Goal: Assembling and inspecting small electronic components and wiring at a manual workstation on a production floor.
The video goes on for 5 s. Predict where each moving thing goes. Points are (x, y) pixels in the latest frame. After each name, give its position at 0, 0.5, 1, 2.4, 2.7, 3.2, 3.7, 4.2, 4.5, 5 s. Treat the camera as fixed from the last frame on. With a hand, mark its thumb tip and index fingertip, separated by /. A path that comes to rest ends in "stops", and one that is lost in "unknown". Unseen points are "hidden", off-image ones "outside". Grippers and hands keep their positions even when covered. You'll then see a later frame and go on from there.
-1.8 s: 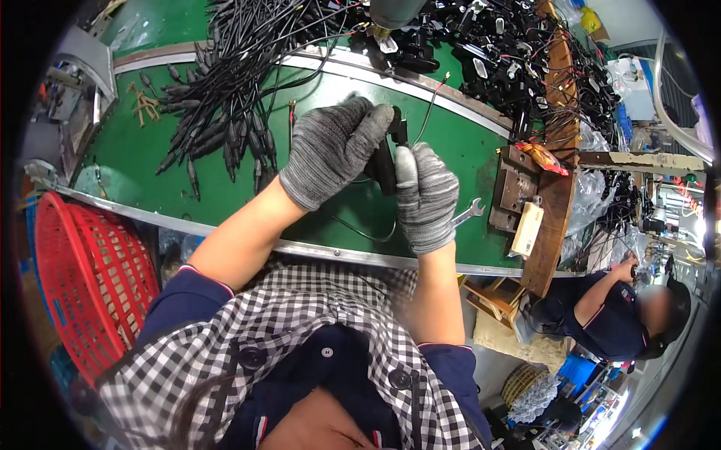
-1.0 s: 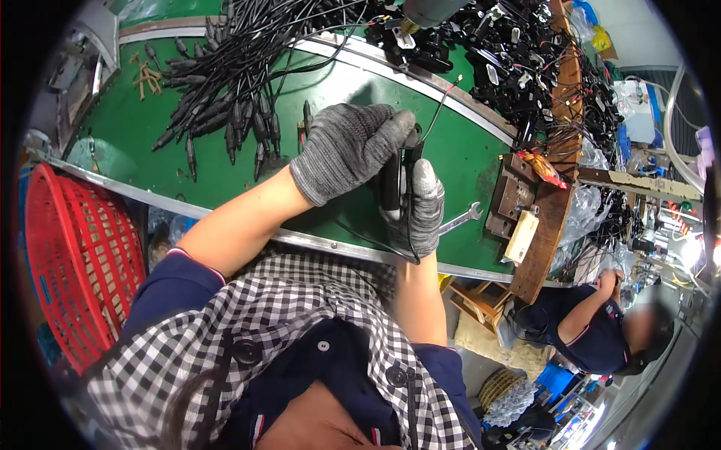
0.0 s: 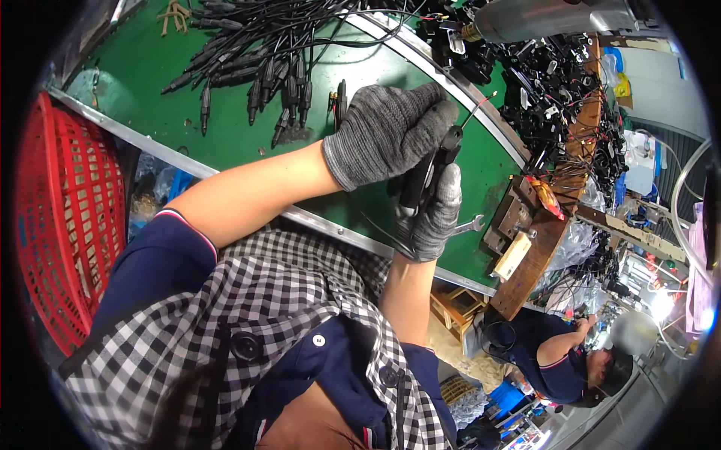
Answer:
black brake lever with cable: (424, 174) (416, 155) (406, 163) (398, 162) (402, 154) (403, 113) (410, 130) (400, 165) (414, 119) (413, 137)
silver open-end wrench: (457, 229) (450, 228) (436, 209) (446, 194) (437, 196) (436, 161) (460, 192) (445, 185) (429, 152) (466, 211)
left hand: (435, 133)/(449, 110) (458, 127)/(432, 111) (440, 140)/(424, 127) (440, 140)/(411, 136) (443, 126)/(413, 132) (420, 89)/(414, 100) (435, 84)/(426, 107) (432, 130)/(411, 137) (419, 99)/(411, 100) (443, 94)/(431, 104)
right hand: (454, 162)/(422, 164) (446, 222)/(459, 233) (440, 212)/(450, 211) (438, 211)/(444, 189) (443, 209)/(445, 199) (427, 173)/(424, 174) (472, 205)/(470, 208) (451, 183)/(462, 189) (425, 165)/(413, 173) (470, 217)/(471, 212)

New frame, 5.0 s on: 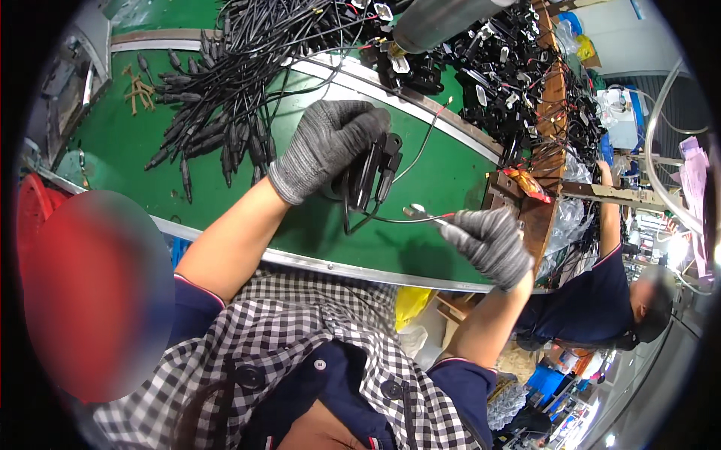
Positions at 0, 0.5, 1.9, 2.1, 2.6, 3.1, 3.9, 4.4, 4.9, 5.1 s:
black brake lever with cable: (370, 169) (370, 178) (592, 120) hidden hidden hidden hidden hidden hidden hidden
silver open-end wrench: (442, 223) (434, 201) (428, 206) (431, 209) (433, 193) (446, 215) stops
black sensor cable: (403, 173) (403, 173) (403, 173) (403, 173) (403, 173) (394, 171) (434, 182) (466, 153) (449, 144) (439, 139)
black brake lever: hidden hidden hidden hidden hidden (407, 77) (422, 74) (375, 117) (341, 123) (352, 133)
left hand: (387, 122)/(381, 132) (394, 136)/(385, 144) (578, 104)/(576, 112) (577, 136)/(571, 139) (231, 137)/(221, 110) (269, 98)/(262, 69) (397, 95)/(423, 79) (372, 115)/(382, 111) (343, 82)/(368, 101) (345, 83)/(372, 118)
right hand: (446, 227)/(447, 222) (441, 208)/(461, 210) (419, 212)/(417, 212) (422, 215)/(419, 212) (434, 202)/(440, 192) (299, 163)/(307, 147) (353, 185)/(363, 168) (431, 159)/(419, 159) (409, 164)/(408, 156) (384, 153)/(381, 146)

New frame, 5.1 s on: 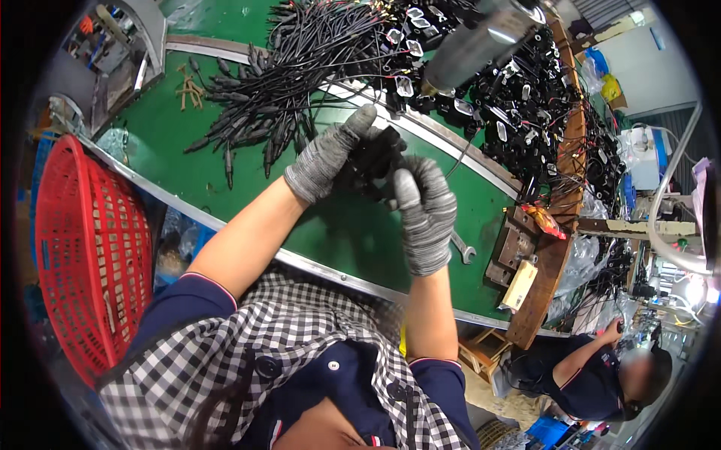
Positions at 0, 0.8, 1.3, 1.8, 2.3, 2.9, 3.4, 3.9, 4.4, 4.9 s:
black sensor cable: (455, 166) (437, 179) (473, 201) (462, 198) (447, 190) (448, 179) (468, 198) (460, 179) (451, 183) (441, 179)
black brake lever: (377, 155) (368, 198) (364, 227) (367, 233) (374, 228) (376, 214) (414, 196) (403, 199) stops
left hand: (375, 109)/(397, 144) (381, 128)/(399, 166) (398, 148)/(399, 198) (404, 153)/(401, 201) (404, 157)/(399, 193) (391, 143)/(392, 174) (402, 173)/(406, 165) (392, 198)/(397, 184) (396, 188)/(392, 176) (395, 187)/(392, 176)
right hand: (404, 175)/(403, 169) (393, 206)/(391, 196) (402, 230)/(409, 228) (398, 235)/(407, 228) (389, 231)/(404, 223) (405, 221)/(417, 212) (389, 201)/(405, 182) (386, 220)/(385, 210) (384, 209)/(392, 204) (383, 209)/(389, 204)

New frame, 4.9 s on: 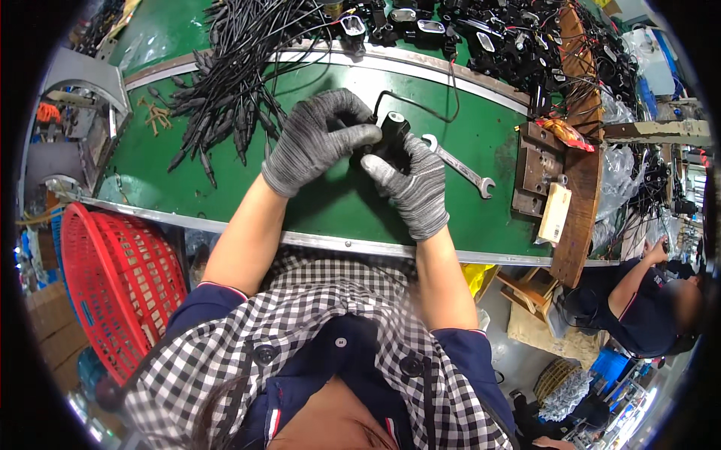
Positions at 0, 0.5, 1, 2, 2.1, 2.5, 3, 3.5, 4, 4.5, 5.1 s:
black sensor cable: (428, 110) (394, 64) (378, 46) (425, 120) (421, 114) (378, 107) (321, 125) (355, 107) (426, 98) (430, 87) (322, 112)
left hand: (372, 132)/(367, 122) (366, 138)/(361, 128) (368, 141)/(366, 139) (374, 140)/(368, 139) (368, 143)/(366, 142) (366, 144)/(363, 141) (375, 136)/(371, 140) (375, 138)/(371, 141) (372, 138)/(368, 142) (377, 139)/(372, 141) (373, 137)/(369, 136)
right hand: (368, 160)/(377, 153) (367, 166)/(374, 159) (371, 168)/(369, 167) (373, 151)/(385, 127) (374, 151)/(388, 121) (379, 153)/(390, 121) (380, 149)/(396, 121) (382, 151)/(389, 125) (385, 153)/(384, 132) (388, 149)/(386, 141) (391, 143)/(395, 127)

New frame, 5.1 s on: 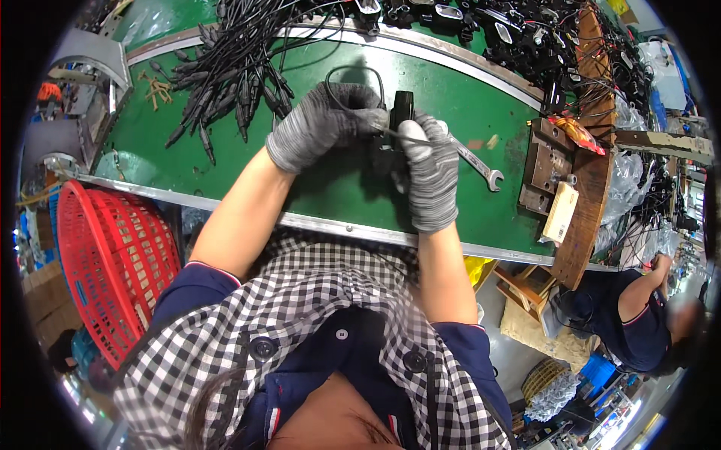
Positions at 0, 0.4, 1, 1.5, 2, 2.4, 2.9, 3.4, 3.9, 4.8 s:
black sensor cable: (331, 90) (334, 91) (442, 84) (437, 78) (329, 74) (318, 91) hidden hidden hidden hidden
black brake lever: (395, 133) (398, 127) (405, 120) (402, 123) (400, 128) (398, 123) (568, 27) (556, 6) hidden hidden
left hand: (383, 119)/(379, 117) (386, 121)/(383, 124) (389, 111)/(381, 120) (394, 117)/(382, 121) (387, 118)/(385, 124) (388, 118)/(380, 122) (380, 110)/(375, 113) (386, 130)/(381, 128) (380, 135)/(375, 132) (329, 68)/(324, 57)
right hand: (402, 126)/(406, 110) (408, 124)/(413, 106) (406, 124)/(416, 104) (399, 127)/(426, 97) (403, 130)/(418, 106) (405, 127)/(411, 101) (589, 29)/(571, 25) (582, 14)/(574, 17) (497, 6)/(488, 16) (383, 53)/(395, 31)

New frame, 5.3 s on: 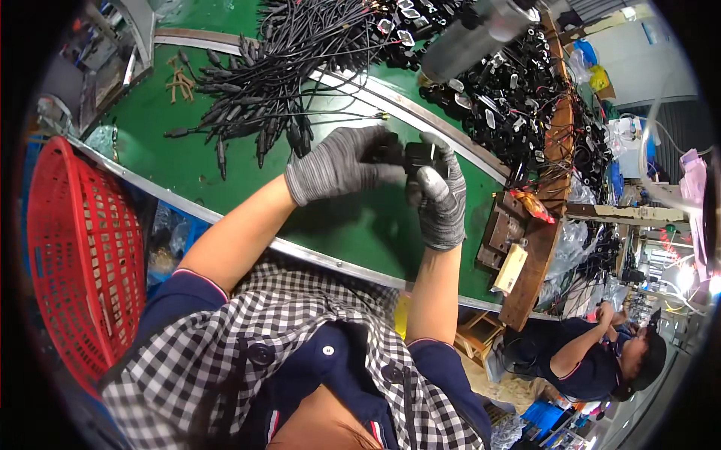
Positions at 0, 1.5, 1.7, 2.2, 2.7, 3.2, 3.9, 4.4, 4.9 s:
black brake lever: (408, 155) (388, 157) (386, 157) (406, 154) (398, 160) (411, 161) (426, 166) (416, 164) (406, 159)
black sensor cable: hidden hidden hidden (416, 92) (408, 101) (420, 106) (438, 108) (443, 124) (447, 138)
left hand: (399, 176)/(401, 150) (168, 143)/(168, 126) (245, 131)/(247, 127) (386, 141)/(383, 138) (374, 153)/(376, 144) (384, 155)/(387, 148) (413, 162)/(408, 162) (409, 176)/(407, 166) (376, 154)/(383, 146)
right hand: (425, 170)/(418, 153) (381, 153)/(377, 153) (381, 151)/(372, 156) (403, 150)/(405, 149) (393, 154)/(403, 154) (407, 154)/(420, 149) (425, 157)/(431, 153) (421, 157)/(423, 152) (409, 153)/(419, 152)

